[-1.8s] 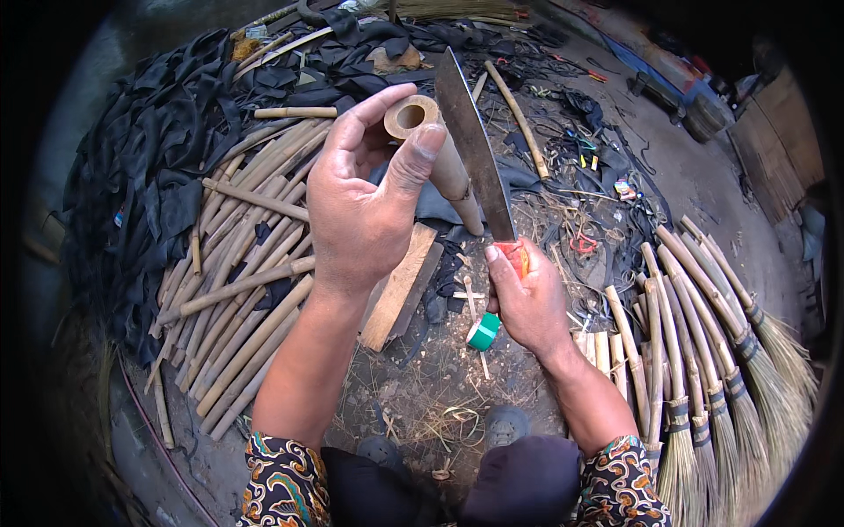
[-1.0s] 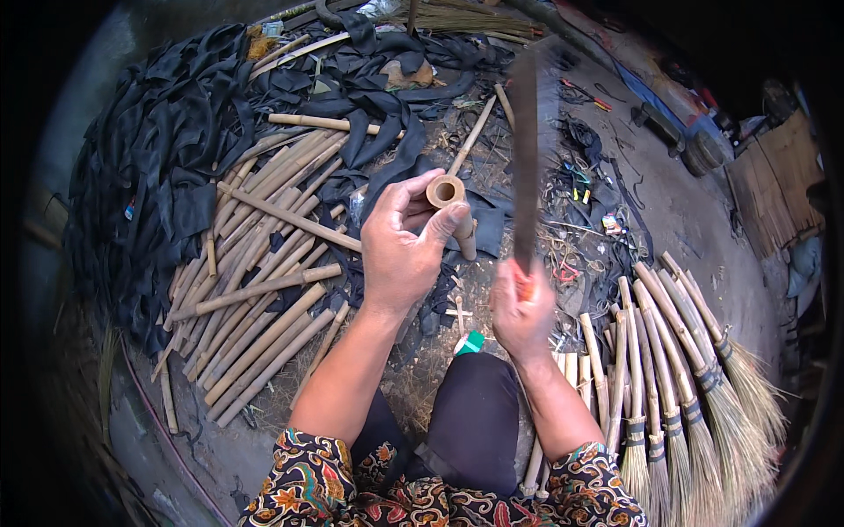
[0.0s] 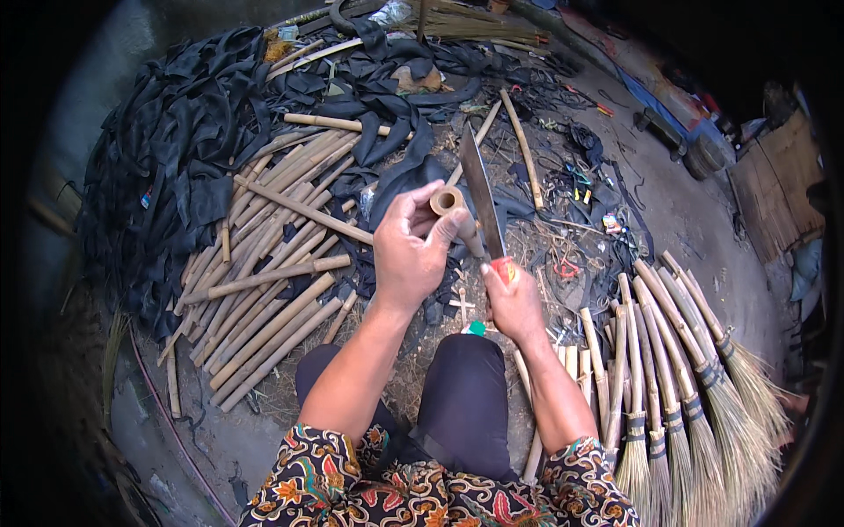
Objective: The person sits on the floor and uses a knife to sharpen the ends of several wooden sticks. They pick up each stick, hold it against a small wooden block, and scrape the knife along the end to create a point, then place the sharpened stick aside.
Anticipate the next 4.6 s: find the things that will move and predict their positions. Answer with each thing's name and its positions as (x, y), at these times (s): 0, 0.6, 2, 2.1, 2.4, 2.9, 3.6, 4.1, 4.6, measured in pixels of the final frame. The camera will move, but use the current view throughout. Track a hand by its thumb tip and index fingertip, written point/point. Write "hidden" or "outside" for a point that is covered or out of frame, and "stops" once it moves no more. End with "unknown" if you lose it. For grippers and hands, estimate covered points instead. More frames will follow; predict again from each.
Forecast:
machete with orange handle: (485, 204) (509, 134) (580, 117) (641, 213) (536, 154) (564, 149) (480, 249) (475, 229) (488, 274)
hollow bamboo stick: (466, 227) (443, 229) (425, 203) (423, 201) (422, 201) (424, 205) (432, 208) (435, 201) (438, 208)
left hand: (459, 211)/(438, 186) (433, 215)/(417, 190) (417, 177)/(409, 162) (422, 177)/(413, 161) (413, 169)/(402, 156) (418, 173)/(404, 160) (431, 170)/(416, 159) stops
right hand: (486, 264)/(491, 278) (499, 257)/(507, 260) (516, 262)/(511, 261) (496, 273)/(495, 275) (513, 271)/(511, 274) (523, 274)/(518, 273) (488, 310)/(488, 320) (484, 285)/(490, 285) (484, 309)/(489, 319)

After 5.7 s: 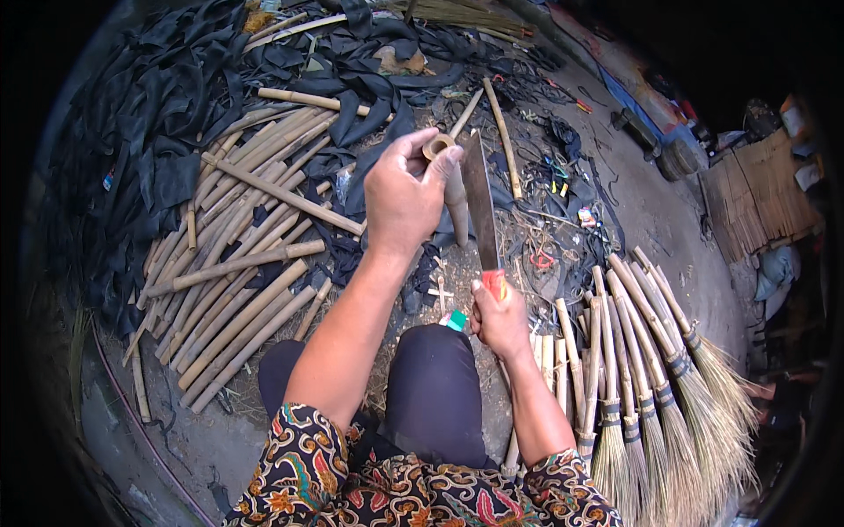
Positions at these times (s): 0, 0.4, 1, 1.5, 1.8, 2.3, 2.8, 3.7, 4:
machete with orange handle: (484, 217) (477, 241) (475, 241) (466, 260) (447, 256) (460, 302) stops
hollow bamboo stick: (454, 192) (452, 191) (416, 205) (393, 208) (374, 225) (310, 237) (494, 194) (491, 123) (491, 123)
left hand: (455, 152)/(434, 139) (451, 152)/(429, 139) (403, 176)/(390, 152) (365, 167)/(364, 147) (318, 180)/(336, 188) (158, 175)/(180, 184) (262, 321)/(261, 324) (230, 362)/(236, 370) (218, 374)/(225, 368)
right hand: (479, 277)/(482, 287) (483, 296)/(485, 310) (475, 284)/(472, 295) (461, 295)/(468, 300) (456, 301)/(462, 304) (455, 300)/(479, 266) (472, 298)/(476, 306) (493, 326)/(502, 315) (480, 328)/(491, 318)

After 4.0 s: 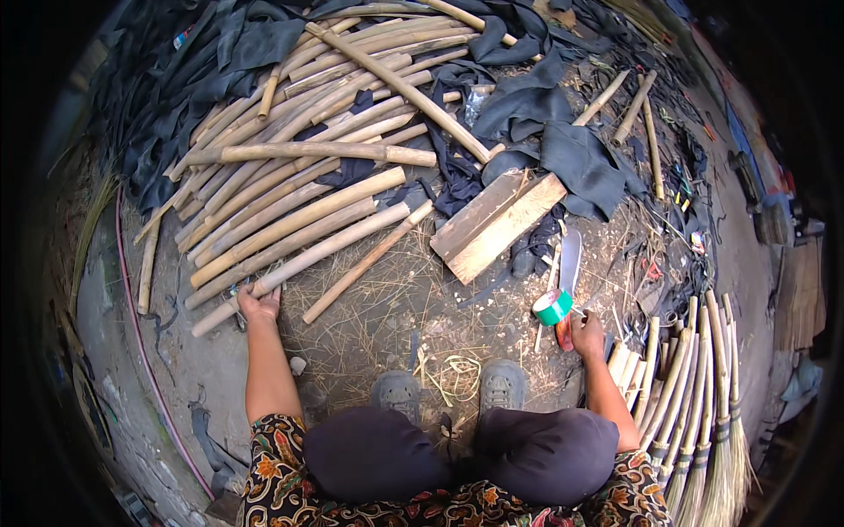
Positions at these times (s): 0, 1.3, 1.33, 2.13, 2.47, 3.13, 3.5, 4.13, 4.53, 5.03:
machete with orange handle: (567, 283) (621, 264) (619, 261) (604, 165) (529, 43) (627, 107) (534, 126) (541, 121) (486, 187) (505, 190)
pale bamboo stick: (301, 265) (488, 160) (490, 161) (369, 86) (366, 125) (393, 184) (379, 192) (392, 205) (383, 256) (389, 263)
left hand: (244, 279)/(255, 275) outside outside unknown
right hand: (573, 319)/(584, 312) (598, 313)/(596, 314) (596, 312)/(595, 313) (593, 283)/(595, 278) (576, 298)/(591, 269) (616, 305)/(614, 289) (543, 313)/(557, 301) (568, 329)/(563, 321) (508, 331)/(517, 324) (507, 324)/(519, 321)

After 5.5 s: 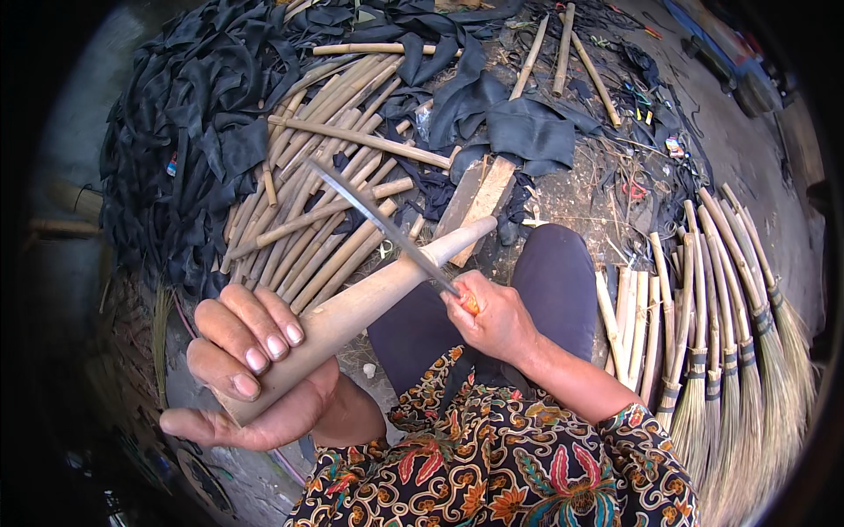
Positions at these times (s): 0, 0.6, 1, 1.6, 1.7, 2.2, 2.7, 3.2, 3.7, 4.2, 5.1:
machete with orange handle: (392, 232) (397, 230) (400, 216) (416, 213) (396, 211) (566, 179) (589, 222) stops
pale bamboo stick: (369, 300) (372, 315) (373, 323) (372, 318) (370, 310) (327, 192) (392, 186) (539, 99) (536, 52) stops
brownish bamboo stick: (346, 270) (346, 270) (346, 270) (346, 270) (346, 270) (346, 270) (346, 270) (346, 270) (346, 270) (293, 290) (328, 169)
left hand: (166, 429)/(258, 404) (181, 457)/(270, 439) (174, 443)/(275, 444) (158, 425)/(278, 433) (149, 417)/(269, 423) (371, 179)/(365, 159) (351, 145)/(370, 148) (351, 250)/(355, 261) (351, 296)/(337, 295) (326, 294)/(334, 299) (317, 162)/(340, 153)
right hand: (448, 300)/(460, 292) (456, 307)/(467, 300) (462, 308)/(472, 301) (467, 299)/(476, 291) (465, 304)/(475, 295) (576, 217)/(581, 228) (528, 257)/(540, 226) (549, 203)/(558, 208) (547, 206)/(556, 187) (600, 294)/(609, 283) (494, 245)/(498, 195)

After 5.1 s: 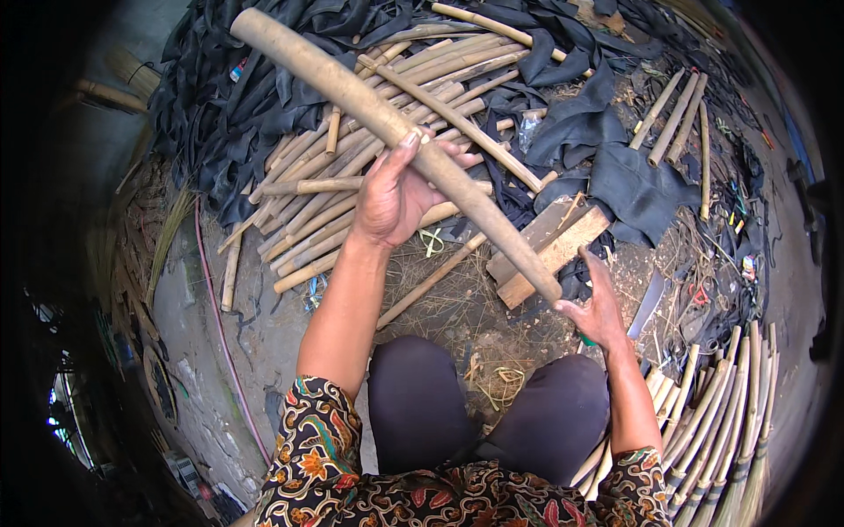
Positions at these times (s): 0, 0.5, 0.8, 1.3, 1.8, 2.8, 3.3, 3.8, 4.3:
brownish bamboo stick: (415, 148) (639, 222) (682, 150) (654, 116) stops
yellowish bamboo stick: (330, 261) (330, 261) (330, 261) (403, 255) (480, 182) (670, 107) stops
bamboo stick with dark node: (336, 184) (336, 184) (336, 184) (336, 184) (336, 184) (336, 184) (371, 184) (398, 193) (699, 305)
left hand: (405, 133)/(437, 133) (395, 253)/(374, 234) (379, 265)/(365, 237) (402, 268)/(402, 241) (515, 250)/(526, 226) (397, 224)/(390, 225) (361, 174)/(365, 180) (331, 179)/(349, 172) (576, 236)/(558, 202)
right hand: (556, 304)/(583, 252) (597, 331)/(601, 332) (677, 217)/(702, 221) (590, 275)/(618, 239) (573, 312)/(582, 295) (676, 231)/(691, 220) (645, 403)/(655, 400) (604, 293)/(621, 271) (717, 279)/(717, 274)

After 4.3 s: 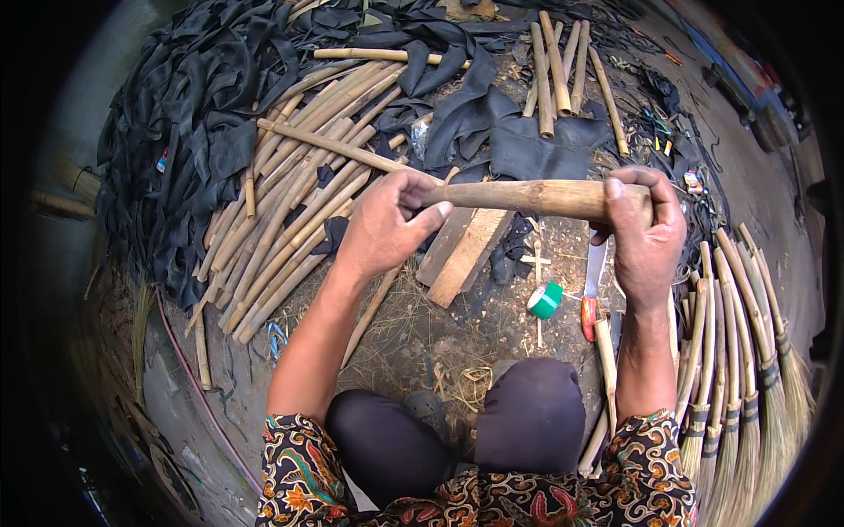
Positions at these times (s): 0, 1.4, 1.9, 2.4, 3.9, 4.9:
machete with orange handle: (592, 279) (603, 267) (533, 229) (494, 233) (500, 229) (611, 171)
bamboo stick with dark node: (527, 196) (301, 234) (283, 221) (241, 244) (264, 243) (255, 233)
left hand: (452, 210)/(431, 187) (129, 238)/(157, 202) (136, 219)/(180, 170) (175, 203)/(196, 178) (169, 184)/(187, 185) (171, 175)/(168, 185)
right hand: (610, 182)/(611, 179) (588, 298)/(601, 300) (548, 291)/(557, 289) (512, 292)/(524, 298) (510, 290)/(516, 290) (556, 289)/(551, 277)

